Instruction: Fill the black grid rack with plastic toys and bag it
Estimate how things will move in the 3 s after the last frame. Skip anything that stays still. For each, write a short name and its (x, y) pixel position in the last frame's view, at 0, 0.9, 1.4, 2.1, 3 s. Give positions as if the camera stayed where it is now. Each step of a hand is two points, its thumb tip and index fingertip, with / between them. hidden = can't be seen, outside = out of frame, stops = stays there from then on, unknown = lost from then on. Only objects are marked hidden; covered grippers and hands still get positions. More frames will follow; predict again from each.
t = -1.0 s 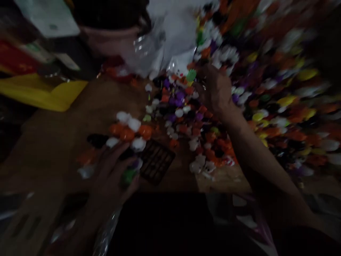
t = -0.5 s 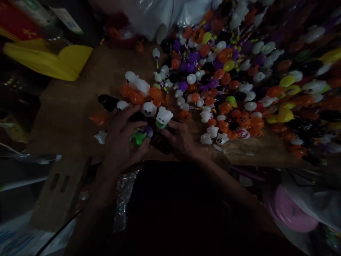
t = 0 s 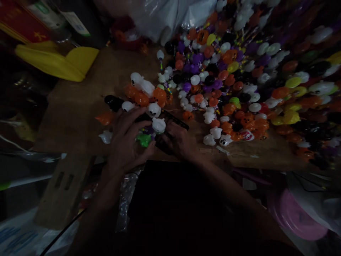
orange pumpkin toy: hidden hidden hidden (213, 55) (160, 95)
right hand: (161, 134)/(158, 135) (249, 53)/(239, 59) (250, 37)/(240, 49) (233, 65)/(228, 64) (160, 121)/(158, 121)

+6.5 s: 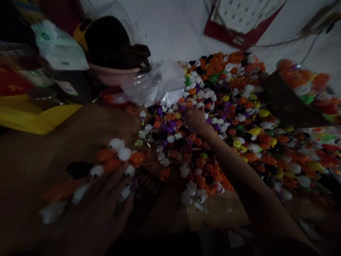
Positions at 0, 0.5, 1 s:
orange toy with yellow collar: hidden (144, 160) (135, 175)
right hand: (189, 115)/(187, 117) (140, 181)/(137, 180) (136, 182)/(134, 185)

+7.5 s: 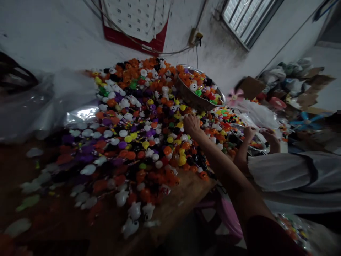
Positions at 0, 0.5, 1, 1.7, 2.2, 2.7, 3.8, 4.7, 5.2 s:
yellow bear toy: hidden (53, 205) (24, 227) (13, 246) (7, 234) stops
right hand: (185, 120)/(182, 122) (57, 218)/(54, 214) (16, 250)/(17, 247) (27, 252)/outside (24, 255)/outside (33, 250)/(29, 251) (144, 206)/(142, 200) (131, 160)/(129, 160) (120, 159)/(109, 156)

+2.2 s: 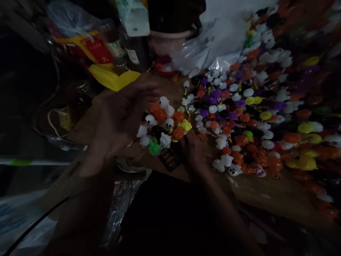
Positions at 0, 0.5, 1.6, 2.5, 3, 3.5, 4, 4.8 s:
black grid rack: (172, 153) (170, 153) (179, 144) stops
left hand: (153, 94)/(160, 85) (129, 141)/(132, 128) (182, 160)/(181, 152) (226, 156)/(232, 146) (221, 158)/(233, 150) (230, 160)/(225, 134) (248, 187)/(256, 156) (267, 180)/(277, 154)
right hand: (182, 135)/(178, 135) (181, 136)/(178, 135) (232, 170)/(232, 165) (251, 126)/(245, 125) (240, 119)/(230, 112) (242, 127)/(237, 115) (257, 179)/(295, 169) (289, 144)/(285, 142)

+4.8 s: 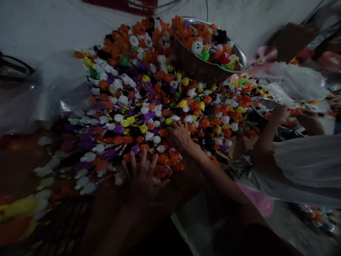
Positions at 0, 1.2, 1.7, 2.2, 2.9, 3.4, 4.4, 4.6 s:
black round-headed toy: hidden hidden hidden hidden (80, 217) outside outside outside
left hand: (168, 176)/(157, 155) (118, 162)/(111, 157) unknown
right hand: (168, 135)/(167, 134) (197, 87)/(192, 88) (213, 32)/(214, 20) (210, 13)/(213, 5) (86, 241)/(52, 241) outside/(65, 240) (76, 253)/(63, 252) unknown

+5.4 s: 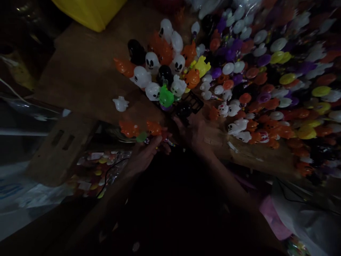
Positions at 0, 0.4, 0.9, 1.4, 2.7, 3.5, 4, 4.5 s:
black round-headed toy: (184, 111) (174, 119) (176, 111) stops
orange bear toy: (155, 129) (156, 126) (153, 132) (210, 105) hidden (186, 106) (192, 103) (187, 98)
orange toy with green collar: (131, 129) (134, 127) (129, 132) hidden (154, 132) (156, 131) (159, 131) (159, 132)
right hand: (173, 117)/(174, 116) (173, 119)/(173, 119) (179, 124)/(178, 120) (199, 125)/(194, 123) unknown

